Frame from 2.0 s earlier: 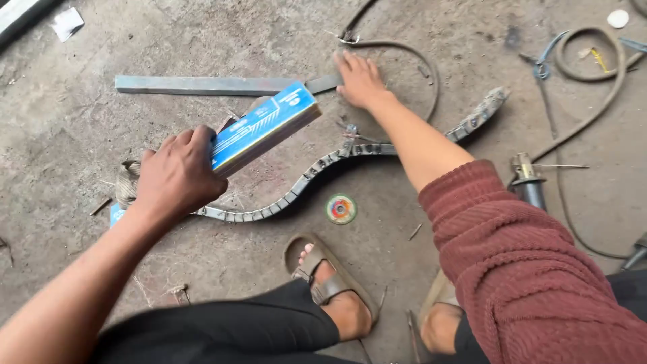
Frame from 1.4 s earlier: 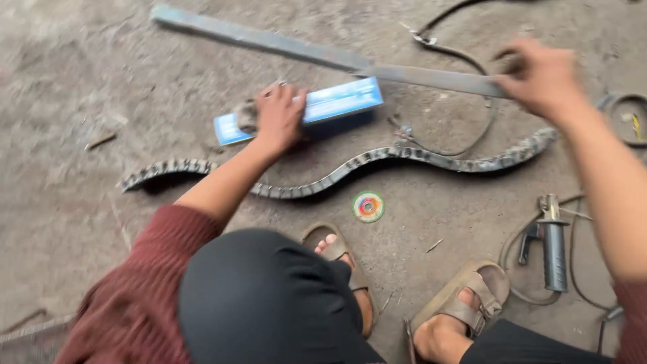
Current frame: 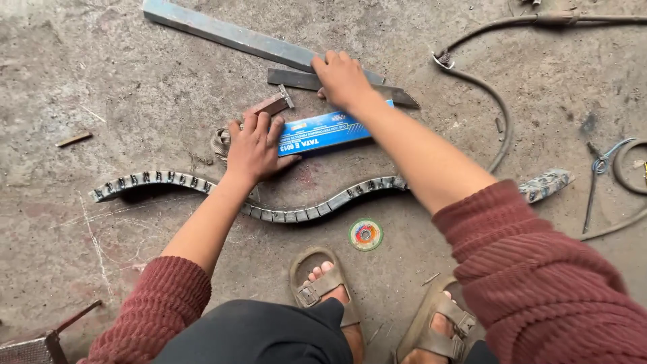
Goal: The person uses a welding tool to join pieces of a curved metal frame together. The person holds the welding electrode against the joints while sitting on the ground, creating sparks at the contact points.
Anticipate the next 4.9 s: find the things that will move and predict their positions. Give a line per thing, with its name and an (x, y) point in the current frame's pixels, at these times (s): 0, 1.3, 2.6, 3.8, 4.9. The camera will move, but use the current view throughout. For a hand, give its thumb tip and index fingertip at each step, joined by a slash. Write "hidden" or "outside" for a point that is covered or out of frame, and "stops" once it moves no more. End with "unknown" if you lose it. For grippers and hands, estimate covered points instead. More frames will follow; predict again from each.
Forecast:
flat pointed metal blade: (342, 88) (335, 139) (331, 139) (289, 179) (320, 155)
dirty gray rag: (222, 144) (217, 151) (215, 141) (205, 143) (209, 146)
left hand: (295, 158)/(278, 116) (283, 160)/(273, 128) (282, 159)/(270, 122) (265, 147)/(264, 118) (275, 151)/(264, 121)
right hand: (325, 93)/(318, 70) (319, 141)/(332, 135) (292, 131)/(303, 128) (280, 173)/(285, 165) (299, 153)/(300, 146)

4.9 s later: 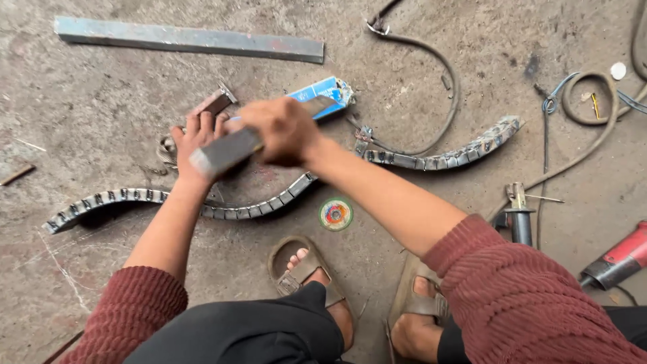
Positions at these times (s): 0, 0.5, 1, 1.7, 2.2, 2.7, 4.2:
blue welding electrode box: (269, 121) (263, 128) (263, 116) (261, 123) (257, 125) (259, 126) (313, 179)
flat pointed metal blade: (265, 133) (266, 133) (275, 138) (280, 139) (281, 27) (384, 0) hidden
dirty gray rag: (169, 150) (167, 154) (165, 147) (165, 148) (164, 151) (207, 140) (250, 168)
left hand: (238, 144)/(220, 115) (225, 140)/(219, 119) (236, 145)/(220, 114) (231, 140)/(218, 115) (242, 155)/(217, 116) (275, 142)/(267, 109) (286, 170)/(296, 123)
right hand: (242, 135)/(243, 128) (258, 144)/(262, 133) (242, 144)/(264, 138) (272, 146)/(266, 141) outside/(253, 3) (368, 0)/outside (378, 115)/(371, 104)

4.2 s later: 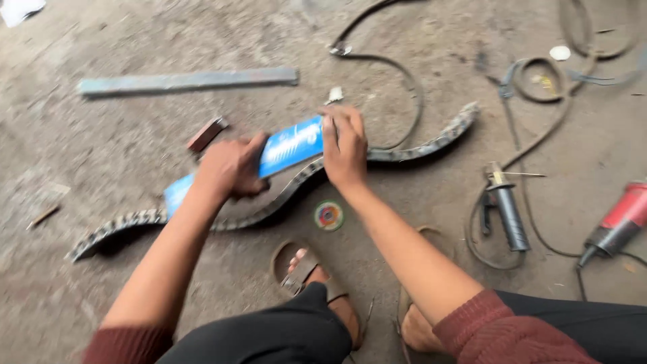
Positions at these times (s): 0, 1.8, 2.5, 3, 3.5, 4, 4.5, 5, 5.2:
blue welding electrode box: (258, 162) (300, 226) stops
dirty gray rag: (231, 182) (339, 149) (469, 217) (478, 239) (477, 231) (422, 216) (414, 212) (409, 210) (407, 211)
black electrode holder: (506, 210) (506, 210) (506, 210) (508, 204) (604, 230) (585, 246) (551, 247) (543, 245) (541, 245)
long welding electrode rod: hidden hidden (503, 201) (447, 227) (454, 218) (456, 204) (453, 197) (445, 194) (441, 195)
short used electrode stub: (524, 174) (524, 174) (524, 174) (545, 159) (564, 145) (598, 163) (566, 205) stops
left hand: (263, 181)/(266, 140) (362, 124)/(342, 119) (475, 227)/(464, 210) (496, 256)/(475, 237) (488, 247)/(482, 212) (477, 222)/(495, 212) (470, 212)/(508, 197) (470, 213)/(506, 198) (468, 212)/(500, 197)

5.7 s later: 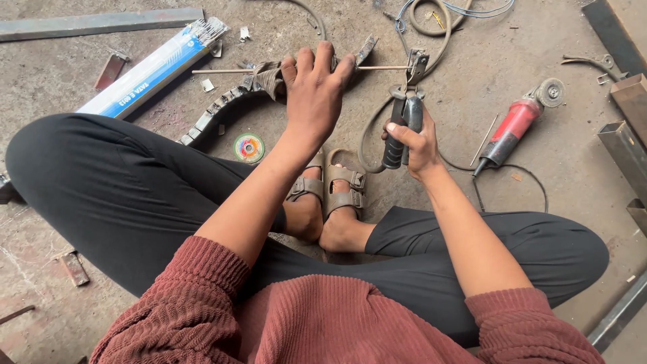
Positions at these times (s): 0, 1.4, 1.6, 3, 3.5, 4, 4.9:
dirty gray rag: (269, 80) hidden hidden outside outside (337, 49) (388, 181)
black electrode holder: (404, 113) (523, 76) (515, 73) (545, 275) (545, 275) (545, 275) (525, 136)
long welding electrode rod: (301, 69) (412, 91) (405, 87) (557, 192) (557, 192) (557, 192) (541, 8)
left hand: (334, 77)/(349, 57) (415, 166)/(416, 138) (421, 183)/(419, 157) outside outside (365, 17)/(363, 6) (414, 144)/(403, 149)
right hand: (393, 128)/(395, 104) (502, 100)/(503, 86) (499, 96)/(500, 85) (335, 173)/(327, 155) (361, 274)/(348, 241) (445, 216)/(448, 203) (507, 121)/(506, 121)

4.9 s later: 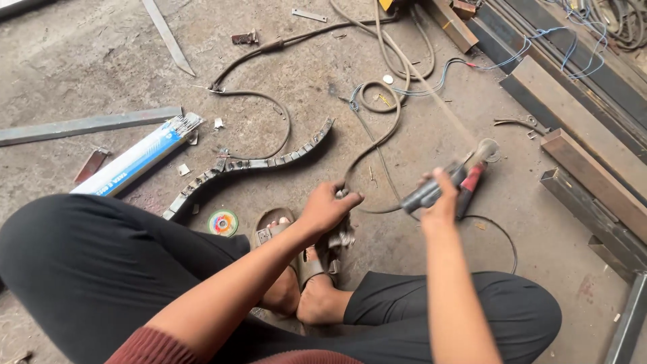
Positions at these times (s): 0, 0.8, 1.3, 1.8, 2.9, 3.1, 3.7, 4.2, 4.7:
dirty gray rag: (339, 233) (351, 251) (351, 248) (351, 250) stops
black electrode holder: (440, 187) (377, 190) (375, 177) stops
long welding electrode rod: (433, 93) (347, 150) (345, 137) stops
left hand: (356, 198)/(350, 203) (375, 228)/(373, 215) (368, 218)/(365, 205) (368, 218)/(365, 199) stops
right hand: (439, 174)/(441, 174) (367, 207)/(390, 193) (360, 199)/(384, 182) (362, 201)/(385, 183) stops

